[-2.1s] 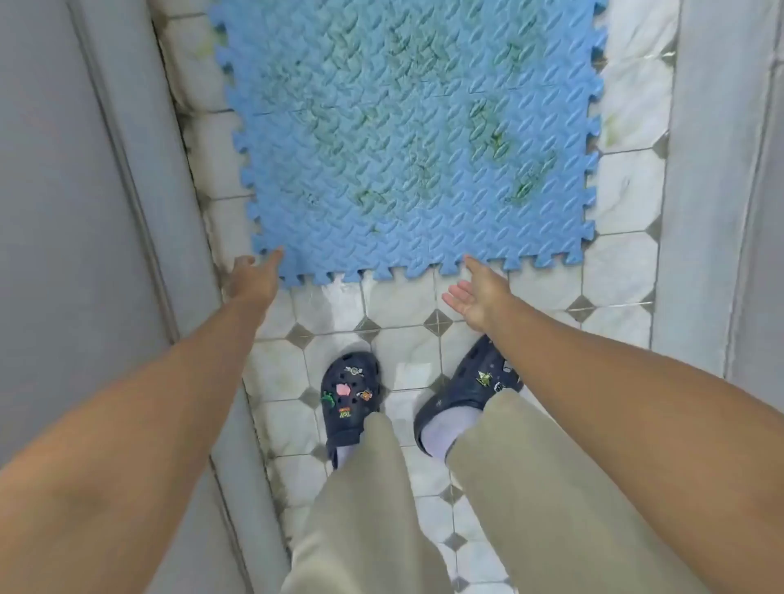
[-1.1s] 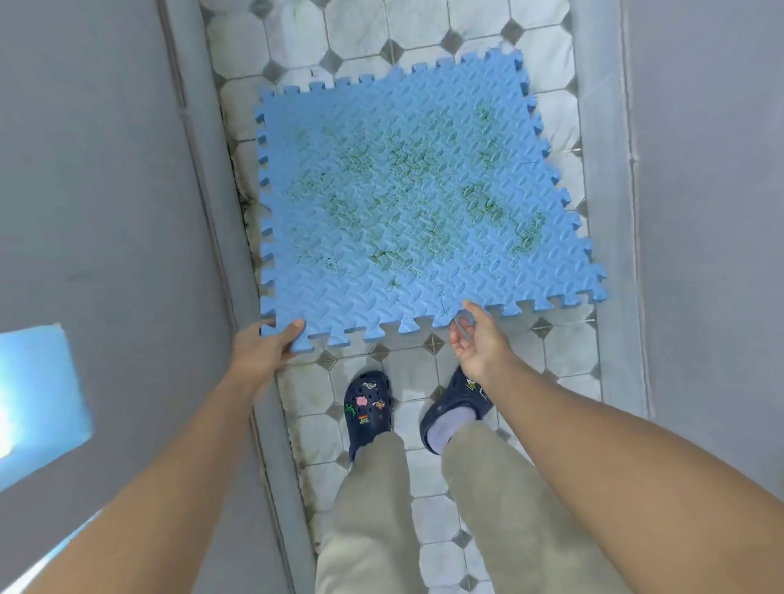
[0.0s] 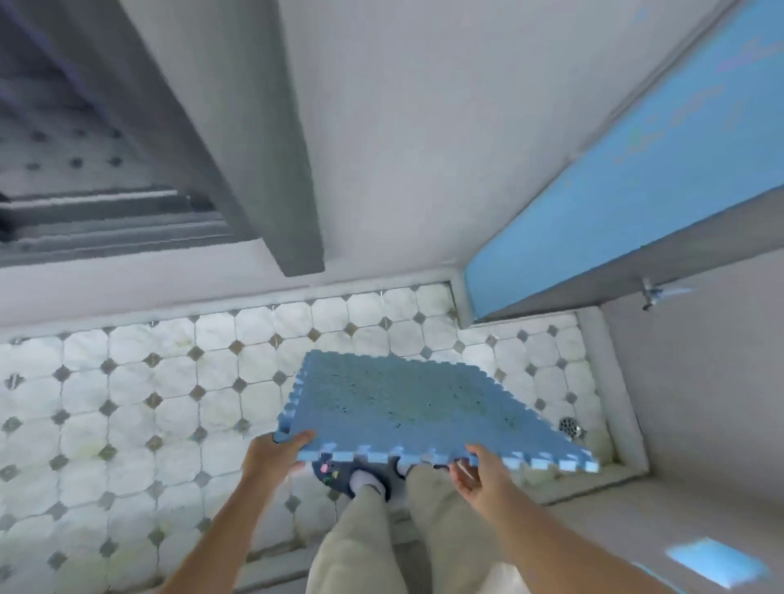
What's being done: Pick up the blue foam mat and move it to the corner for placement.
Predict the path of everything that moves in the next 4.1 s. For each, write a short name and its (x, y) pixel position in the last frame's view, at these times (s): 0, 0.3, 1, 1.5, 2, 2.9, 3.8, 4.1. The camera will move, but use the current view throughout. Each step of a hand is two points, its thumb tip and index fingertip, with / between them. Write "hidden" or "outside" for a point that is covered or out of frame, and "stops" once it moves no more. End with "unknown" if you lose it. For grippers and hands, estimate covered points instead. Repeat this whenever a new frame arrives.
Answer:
blue foam mat: (410, 402) (468, 408) (516, 418) (553, 399) (566, 393) (557, 396) (521, 395) (521, 395)
left hand: (314, 438)/(303, 444) (448, 379)/(429, 381) (560, 337)/(553, 334) (605, 328)/(599, 320) (610, 330)/(608, 322) (583, 333)/(585, 322) (550, 363)/(538, 351) (635, 386)/(630, 370)
right hand: (461, 452)/(465, 457) (550, 463)/(552, 468) (606, 454)/(595, 451) (631, 428)/(628, 426) (644, 423)/(629, 430) (604, 421)/(591, 423) (579, 451)/(578, 452) (664, 488)/(667, 481)

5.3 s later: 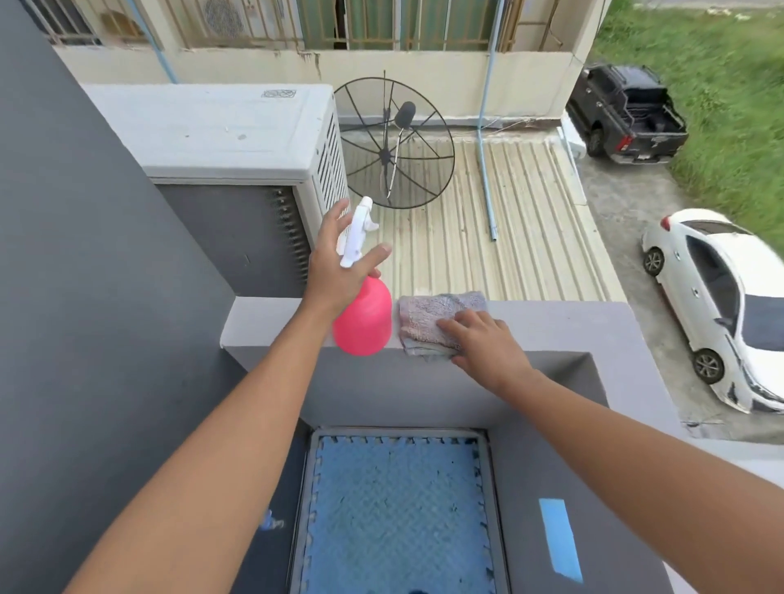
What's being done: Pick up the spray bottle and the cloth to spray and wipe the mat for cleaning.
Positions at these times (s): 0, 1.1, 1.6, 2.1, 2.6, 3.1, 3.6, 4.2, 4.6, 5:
pink spray bottle: (361, 300) outside outside outside outside outside outside stops
grey cloth: (436, 322) outside (430, 539) (420, 538) (421, 536) (398, 531) (333, 551) outside (351, 550) (357, 589)
left hand: (383, 249)/(349, 208) outside (344, 579)/(342, 581) outside outside outside outside outside outside outside
right hand: (455, 358)/(442, 322) outside (428, 548)/(430, 535) (419, 545)/(422, 534) (418, 541)/(422, 532) (399, 540)/(399, 534) (342, 573)/(338, 564) outside (363, 574)/(358, 571) (376, 591)/(370, 587)

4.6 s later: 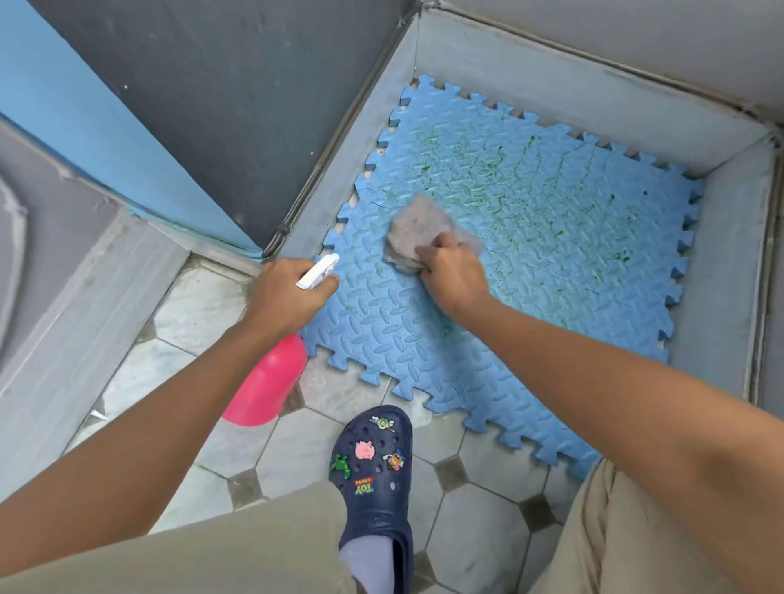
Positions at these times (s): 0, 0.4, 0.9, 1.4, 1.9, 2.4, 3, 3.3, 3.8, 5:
pink spray bottle: (271, 365) (270, 363) (277, 358) (277, 357) (277, 363) (277, 361) (276, 363) (272, 365) (269, 365) (403, 334)
grey cloth: (423, 233) (413, 291) (433, 254) (405, 281) (405, 282) (402, 272) (411, 168) (372, 216) (444, 241) (655, 274)
left hand: (334, 275)/(313, 298) (337, 277)/(314, 293) (352, 275)/(318, 289) (351, 277)/(323, 292) (335, 274)/(315, 294) (333, 271)/(313, 293) (330, 272)/(306, 290) (322, 271)/(296, 291) (323, 271)/(294, 290) (525, 305)/(473, 305)
right hand: (434, 270)/(425, 267) (451, 299)/(438, 294) (466, 249)/(463, 235) (417, 319)/(420, 267) (440, 331)/(420, 286) (444, 273)/(424, 263) (412, 205)/(411, 177) (389, 249)/(370, 244) (470, 262)/(446, 255) (646, 293)/(652, 275)

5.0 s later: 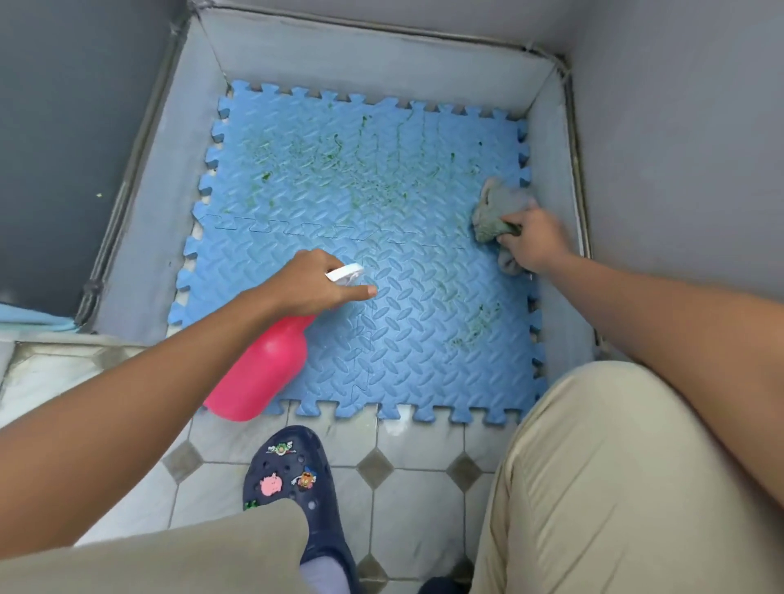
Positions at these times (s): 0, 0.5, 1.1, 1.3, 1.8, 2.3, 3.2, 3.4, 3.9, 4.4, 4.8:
pink spray bottle: (267, 355) (265, 355) (257, 352) (255, 349) (257, 349) (255, 345) (232, 307) (225, 304) (198, 305) (211, 305) (212, 305)
grey cloth: (500, 218) (490, 245) (432, 348) (437, 327) (436, 289) (407, 333) (483, 221) (469, 205) (324, 175) (414, 177) (320, 258)
left hand: (379, 286)/(335, 301) (363, 275)/(324, 291) (344, 261)/(314, 280) (343, 258)/(313, 278) (345, 260)/(315, 277) (336, 252)/(313, 273) (267, 198)/(256, 226) (250, 190)/(245, 222) (200, 198)/(200, 220) (242, 202)/(226, 220) (243, 198)/(228, 216)
right hand: (497, 238)/(499, 219) (488, 275)/(488, 251) (474, 385)/(454, 374) (473, 344)/(453, 335) (456, 332)/(451, 327) (447, 340)/(433, 332) (489, 243)/(494, 222) (471, 223)/(472, 205) (316, 206)/(308, 207) (412, 208)/(404, 196) (346, 282)/(329, 279)

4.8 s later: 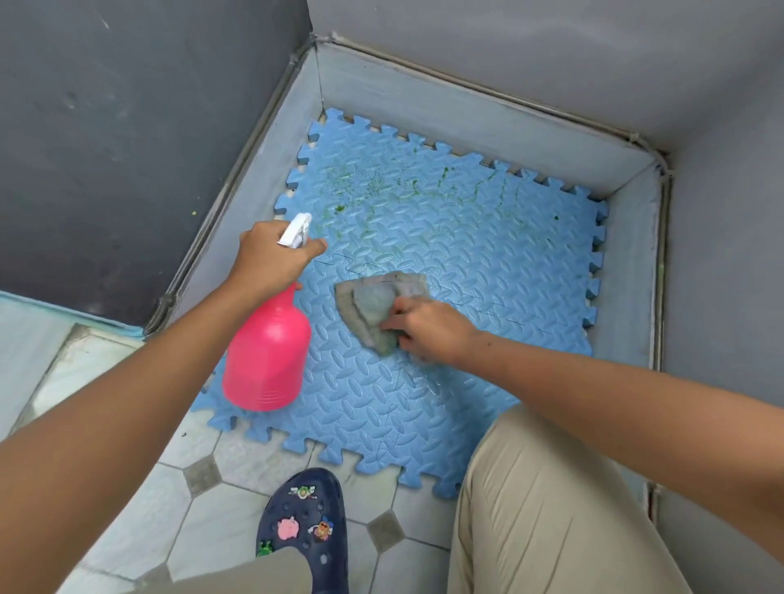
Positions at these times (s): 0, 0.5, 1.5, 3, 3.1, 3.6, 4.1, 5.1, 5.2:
pink spray bottle: (270, 337) (300, 306) (299, 296) (282, 302) (271, 302) (249, 306) stops
grey cloth: (379, 306) (542, 238) (507, 186) (421, 158) (374, 163) (380, 243) (327, 217) (380, 234) (378, 230)
left hand: (324, 240)/(304, 252) (368, 210)/(339, 235) (345, 196)/(321, 225) (284, 224)/(291, 219) (272, 222)/(279, 219) (262, 225)/(267, 221) (262, 222)/(264, 222) (266, 218)/(272, 217) (264, 218)/(271, 217)
right hand: (399, 337)/(383, 328) (550, 258)/(557, 237) (487, 192)/(478, 189) (416, 185)/(410, 179) (376, 195)/(367, 187) (412, 254)/(397, 246) (349, 246)/(331, 235) (396, 254)/(389, 232) (397, 241)/(393, 229)

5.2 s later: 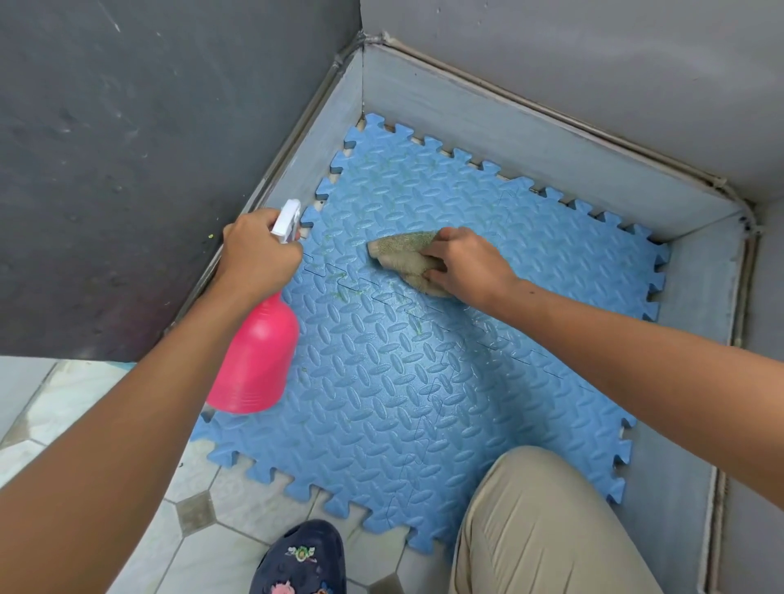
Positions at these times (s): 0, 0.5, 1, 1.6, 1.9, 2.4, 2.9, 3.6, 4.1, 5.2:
pink spray bottle: (257, 337) (258, 339) (256, 339) (255, 337) (254, 339) (254, 346) (250, 347) (247, 349) (244, 350) (195, 450)
grey cloth: (410, 258) (392, 165) (422, 309) (355, 304) (503, 270) (480, 199) (345, 172) (553, 234) (342, 313) (338, 233)
left hand: (287, 244)/(295, 240) (283, 245)/(289, 243) (286, 246)/(295, 243) (294, 243)/(303, 240) (317, 233)/(306, 258) (316, 236)/(301, 259) (292, 240)/(278, 255) (292, 244)/(276, 257) (292, 248)/(274, 257) (273, 342)/(250, 358)
right hand: (430, 273)/(427, 258) (402, 170)/(405, 175) (438, 320)/(430, 310) (375, 333)/(369, 322) (512, 269)/(510, 259) (485, 190)/(490, 199) (347, 184)/(360, 194) (557, 235)/(559, 230) (370, 347)/(357, 337) (351, 265)/(350, 261)

